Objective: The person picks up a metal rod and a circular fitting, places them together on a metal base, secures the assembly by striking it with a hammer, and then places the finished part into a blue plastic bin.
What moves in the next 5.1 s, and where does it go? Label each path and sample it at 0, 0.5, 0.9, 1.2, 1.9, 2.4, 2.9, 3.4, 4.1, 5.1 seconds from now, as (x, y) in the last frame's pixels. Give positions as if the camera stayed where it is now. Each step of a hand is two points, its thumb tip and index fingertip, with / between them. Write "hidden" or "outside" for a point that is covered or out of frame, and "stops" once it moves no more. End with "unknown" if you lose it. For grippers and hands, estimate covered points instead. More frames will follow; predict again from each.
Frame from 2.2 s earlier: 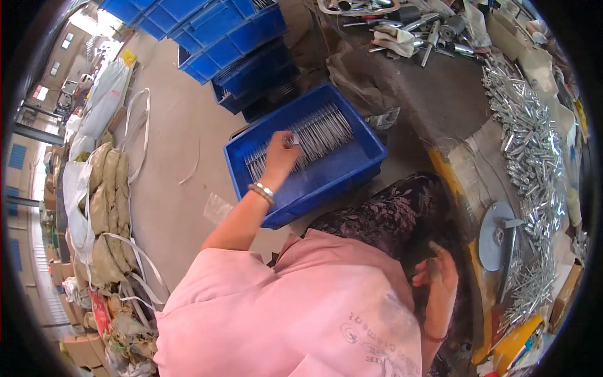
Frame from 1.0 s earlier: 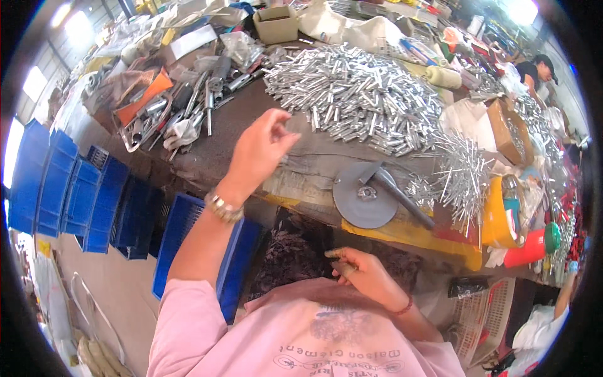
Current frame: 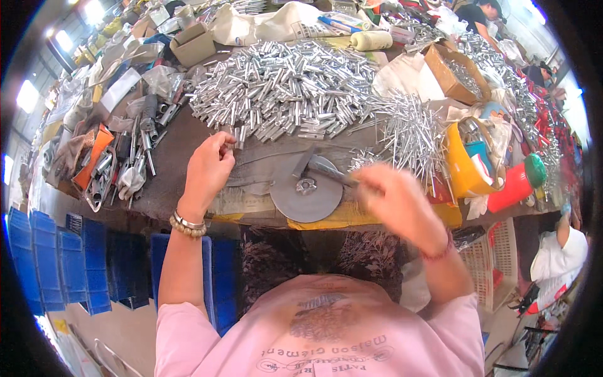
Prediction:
silver cylindrical fitting: (229, 147) (240, 140) (249, 147) (282, 183) (295, 204) (298, 206) (297, 207) (299, 206) stops
thin metal rod: hidden hidden (358, 146) (322, 192) (315, 204) (312, 205) (327, 204) (325, 203) hidden (314, 204)
left hand: (229, 155)/(230, 139) (243, 148)/(238, 136) (250, 152)/(245, 147) (273, 189)/(271, 180) (292, 208)/(291, 198) (291, 212)/(291, 203) (293, 214)/(288, 207) (293, 210)/(288, 204) stops
right hand: (364, 190)/(353, 177) (370, 138)/(365, 133) (367, 152)/(361, 145) (342, 202)/(334, 198) (334, 207)/(332, 204) (324, 204)/(325, 202) (366, 150)/(363, 147) (351, 169)/(350, 162) (318, 201)/(319, 196) (325, 202)/(319, 190)

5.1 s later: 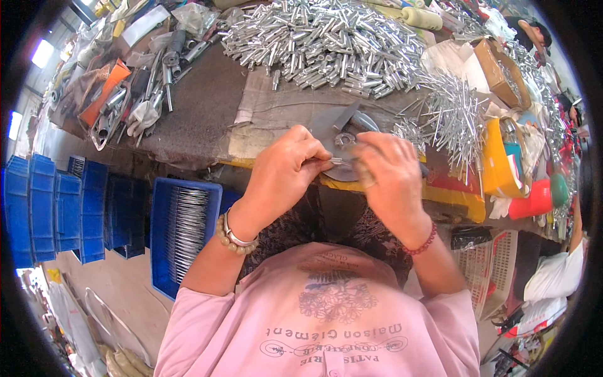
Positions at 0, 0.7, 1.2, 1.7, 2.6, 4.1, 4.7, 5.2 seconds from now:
dark-handled hammer: (371, 128) (377, 176) (374, 145) stops
silver cylindrical fitting: (334, 161) (328, 161) (328, 164) (328, 167) (173, 253) hidden hidden hidden
thin metal rod: (347, 163) (350, 165) (352, 167) (335, 200) hidden hidden hidden hidden
silver cylindrical fitting: hidden hidden hidden hidden hidden (273, 77) (316, 151) (319, 157)
left hand: (322, 166)/(323, 158) (321, 166)/(321, 158) (317, 168)/(320, 158) (315, 182)/(308, 151) (178, 256)/(169, 255) (272, 85)/(267, 74) (308, 156)/(318, 139) (316, 163)/(315, 153)
right hand: (360, 163)/(358, 148) (389, 191)/(383, 173) (379, 169)/(372, 157) (337, 222)/(338, 212) (322, 216)/(315, 201) (377, 202)/(373, 189) (406, 106)/(403, 101) (370, 170)/(369, 164)

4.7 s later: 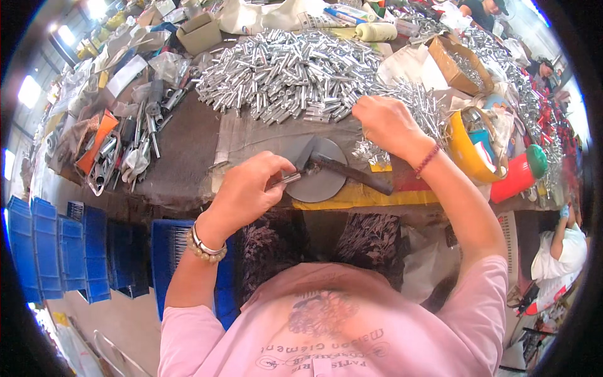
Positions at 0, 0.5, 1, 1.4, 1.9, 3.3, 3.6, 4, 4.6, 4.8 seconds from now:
dark-handled hammer: (346, 171) (346, 171) (346, 171) (346, 171) (346, 171) (346, 171) (346, 171) (335, 165) (334, 163) (339, 165)
silver cylindrical fitting: (287, 179) (291, 184) (296, 183) stops
left hand: (281, 185)/(287, 168) (289, 190)/(287, 181) stops
right hand: (367, 121)/(363, 117) (338, 187)/(336, 183) (332, 188)/(333, 189) (330, 189)/(329, 186) (324, 190)/(321, 187) (312, 181)/(312, 175) (319, 183)/(315, 173) (355, 176)/(346, 155) (347, 176)/(336, 155) (342, 184)/(337, 172)

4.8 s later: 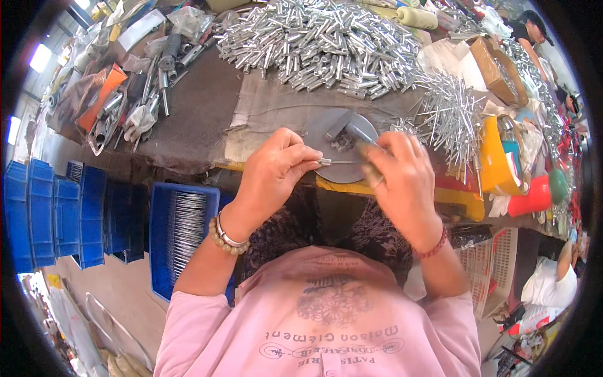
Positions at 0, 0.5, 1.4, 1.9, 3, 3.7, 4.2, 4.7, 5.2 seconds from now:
silver cylindrical fitting: (323, 162) (322, 163) (189, 208) hidden hidden hidden hidden hidden hidden
thin metal rod: (349, 163) (333, 194) (209, 223) hidden hidden hidden hidden hidden hidden
silver cylindrical fitting: hidden hidden hidden hidden hidden (304, 96) (303, 103) (319, 156) (319, 160)
thin metal rod: hidden hidden hidden hidden hidden hidden hidden (436, 128) (345, 167)
left hand: (312, 166)/(315, 155) (310, 178)/(308, 151) (199, 216)/(184, 209) (177, 273)/(170, 274) (253, 111)/(250, 99) (294, 100)/(288, 96) (305, 104)/(308, 93) (310, 161)/(314, 149) (314, 163)/(315, 154)
right hand: (371, 168)/(369, 153) (339, 215)/(337, 207) (325, 214)/(319, 200) (324, 214)/(319, 202) (325, 226)/(315, 216) (345, 232)/(335, 216) (438, 134)/(439, 121) (431, 135)/(434, 117) (365, 176)/(361, 174)

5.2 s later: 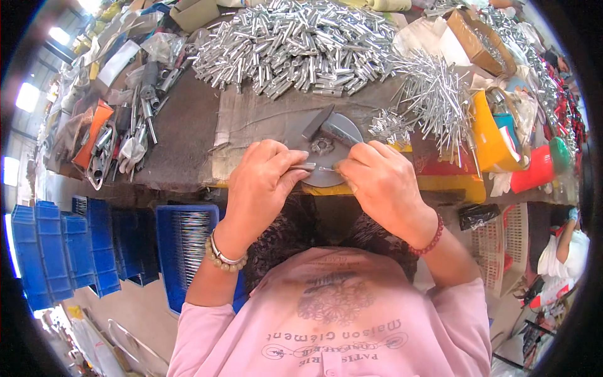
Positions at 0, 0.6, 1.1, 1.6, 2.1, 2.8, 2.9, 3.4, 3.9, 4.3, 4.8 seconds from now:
dark-handled hammer: (351, 139) (351, 139) (351, 139) (351, 139) (351, 139) (351, 139) (351, 139) (353, 144) (347, 163) (361, 143) (361, 143)
silver cylindrical fitting: (303, 167) (309, 166) (307, 168) (311, 168) (305, 163) (309, 164) (310, 164) (312, 165) (311, 167) (309, 172) (311, 177)
thin metal rod: (330, 170) (328, 167) (340, 168) (342, 168) hidden hidden hidden (342, 166) (332, 165) (335, 179) (324, 209)
left hand: (299, 170)/(299, 161) (299, 172)/(300, 161) (297, 173)/(300, 163) (303, 175)/(302, 165) (303, 171)/(300, 164) (305, 173)/(305, 165) (303, 173)/(303, 165) (306, 170)/(302, 162) (303, 170)/(300, 162) (301, 177)/(304, 166) (303, 192)/(291, 163)
right hand: (352, 176)/(347, 174) (347, 167)/(344, 167) (365, 142)/(365, 135) (381, 107)/(379, 105) (311, 159)/(296, 135) (319, 169)/(300, 146) (319, 171)/(301, 147) (372, 159)/(365, 137) (364, 184)/(351, 163) (353, 191)/(353, 181) (327, 232)/(324, 220)

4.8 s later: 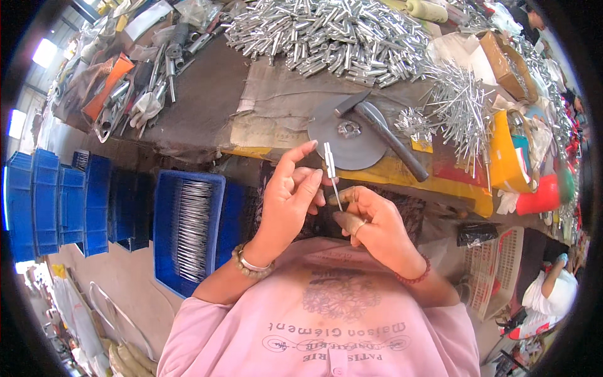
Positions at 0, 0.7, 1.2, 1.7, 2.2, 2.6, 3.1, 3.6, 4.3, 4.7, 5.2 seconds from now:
silver cylindrical fitting: (329, 160) (181, 218) hidden hidden hidden hidden hidden hidden hidden hidden hidden
thin metal rod: (336, 195) (196, 228) hidden hidden hidden hidden hidden hidden hidden hidden hidden
silver cylindrical fitting: hidden hidden hidden hidden hidden hidden (349, 86) (327, 142) (324, 142) (317, 143) (314, 139)
thin metal rod: hidden hidden hidden hidden hidden hidden hidden hidden (365, 151) (354, 145) (352, 143)
left hand: (319, 174)/(310, 144) (187, 225)/(175, 220) (181, 261)/(175, 260) (179, 266)/(174, 261) (168, 255)/(161, 253) (255, 94)/(256, 83) (339, 91)/(340, 84) (317, 147)/(317, 139) (321, 149)/(322, 140) (312, 147)/(314, 137) (307, 131)/(307, 122)
right hand: (336, 219)/(335, 206) (337, 200)/(336, 178) (334, 202)/(328, 183) (335, 206)/(325, 190) (315, 222)/(310, 207) (323, 219)/(319, 201) (384, 218)/(383, 197) (442, 107)/(439, 97) (378, 159)/(383, 158) (367, 158)/(377, 155) (358, 158)/(366, 150)

